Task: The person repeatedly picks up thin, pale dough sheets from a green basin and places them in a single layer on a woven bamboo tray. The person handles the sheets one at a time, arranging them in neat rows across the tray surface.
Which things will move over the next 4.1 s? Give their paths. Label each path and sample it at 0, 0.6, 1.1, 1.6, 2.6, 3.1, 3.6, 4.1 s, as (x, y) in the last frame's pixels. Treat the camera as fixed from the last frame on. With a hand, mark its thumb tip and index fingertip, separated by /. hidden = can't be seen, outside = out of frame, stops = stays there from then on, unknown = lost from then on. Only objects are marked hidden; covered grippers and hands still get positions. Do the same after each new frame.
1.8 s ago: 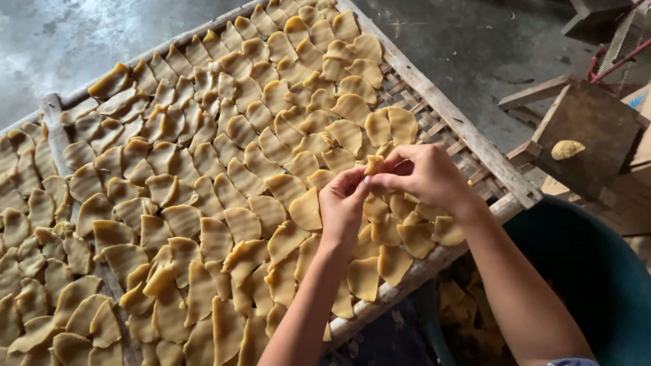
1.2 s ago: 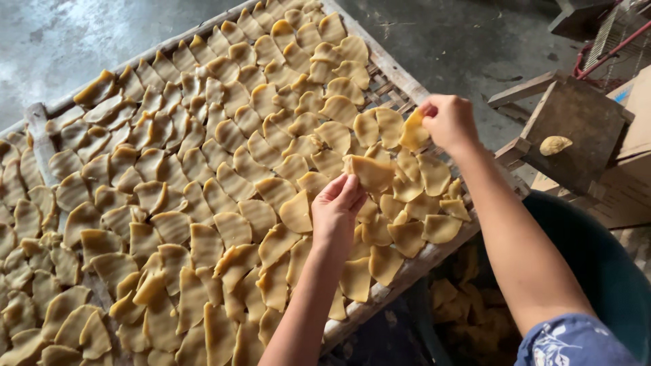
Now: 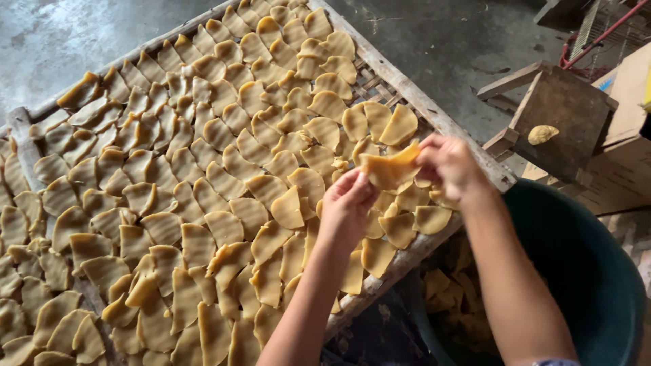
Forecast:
pale dough sheet: (392, 168) (426, 135) (433, 140) stops
pale dough sheet: hidden (390, 169) (433, 183) (463, 161) stops
pale dough sheet: hidden hidden hidden (421, 186) (481, 185) (493, 181) stops
pale dough sheet: hidden hidden hidden hidden (420, 204) (435, 191) (434, 110) (417, 104)
left hand: (364, 176)/(369, 166) (376, 173)/(380, 165) (411, 183)/(417, 179) (404, 189)/(406, 181) (400, 194)/(406, 190) (420, 192)/(415, 178) (392, 147)/(389, 141) (426, 160)/(427, 155)
right hand: (416, 156)/(414, 152) (435, 123)/(431, 121) (445, 174)/(439, 165) (468, 143)/(461, 136) (498, 179)/(494, 171) (450, 200)/(437, 177) (435, 112)/(427, 106) (448, 126)/(464, 117)

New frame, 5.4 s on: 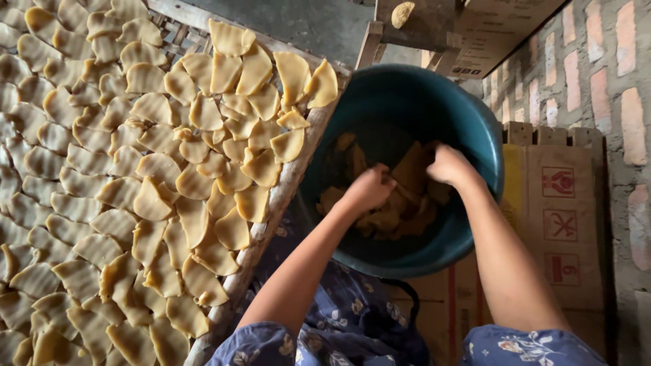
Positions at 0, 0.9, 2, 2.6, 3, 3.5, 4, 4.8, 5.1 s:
stack of dough sheets: (410, 171) (405, 173) (372, 226) (333, 163) (307, 161) (282, 160) (274, 160) (157, 128) (156, 118)
pale dough sheet: hidden hidden hidden hidden hidden hidden hidden (226, 55) (191, 53)
left hand: (395, 181)/(387, 168) (382, 158)/(375, 155) (369, 188)/(359, 188) (340, 176)/(333, 144) (329, 177)/(302, 148) (305, 169)/(269, 147) (286, 174)/(265, 149) (147, 119)/(142, 115) (140, 106)/(142, 106)
right hand: (432, 166)/(427, 150) (408, 169)/(410, 131) (383, 244)/(369, 208) (368, 177)/(365, 164) (337, 171)/(341, 162) (320, 167)/(321, 164) (297, 176)/(308, 167) (219, 30)/(217, 22) (188, 51)/(171, 12)

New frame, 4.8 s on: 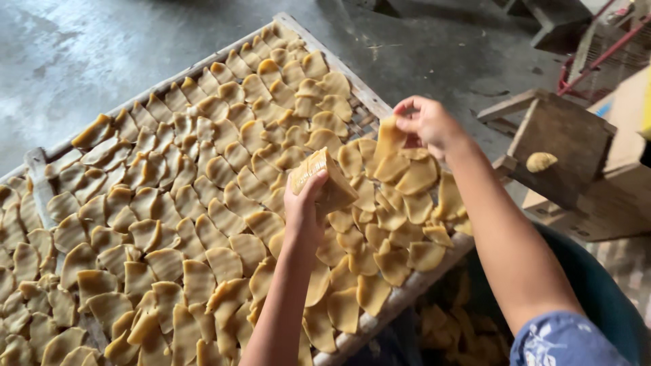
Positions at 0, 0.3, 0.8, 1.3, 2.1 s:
stack of dough sheets: (320, 180) (320, 171) (343, 166) (351, 161) (426, 200)
pale dough sheet: (389, 139) (359, 125) (363, 118) stops
left hand: (321, 173)/(312, 164) (318, 160)/(313, 156) (358, 169)/(338, 156) (357, 161)/(349, 153) (436, 202)/(427, 188)
right hand: (396, 121)/(395, 114) (357, 123)/(362, 93) (369, 168)/(367, 169) (380, 169)/(383, 167) (474, 183)/(492, 168)

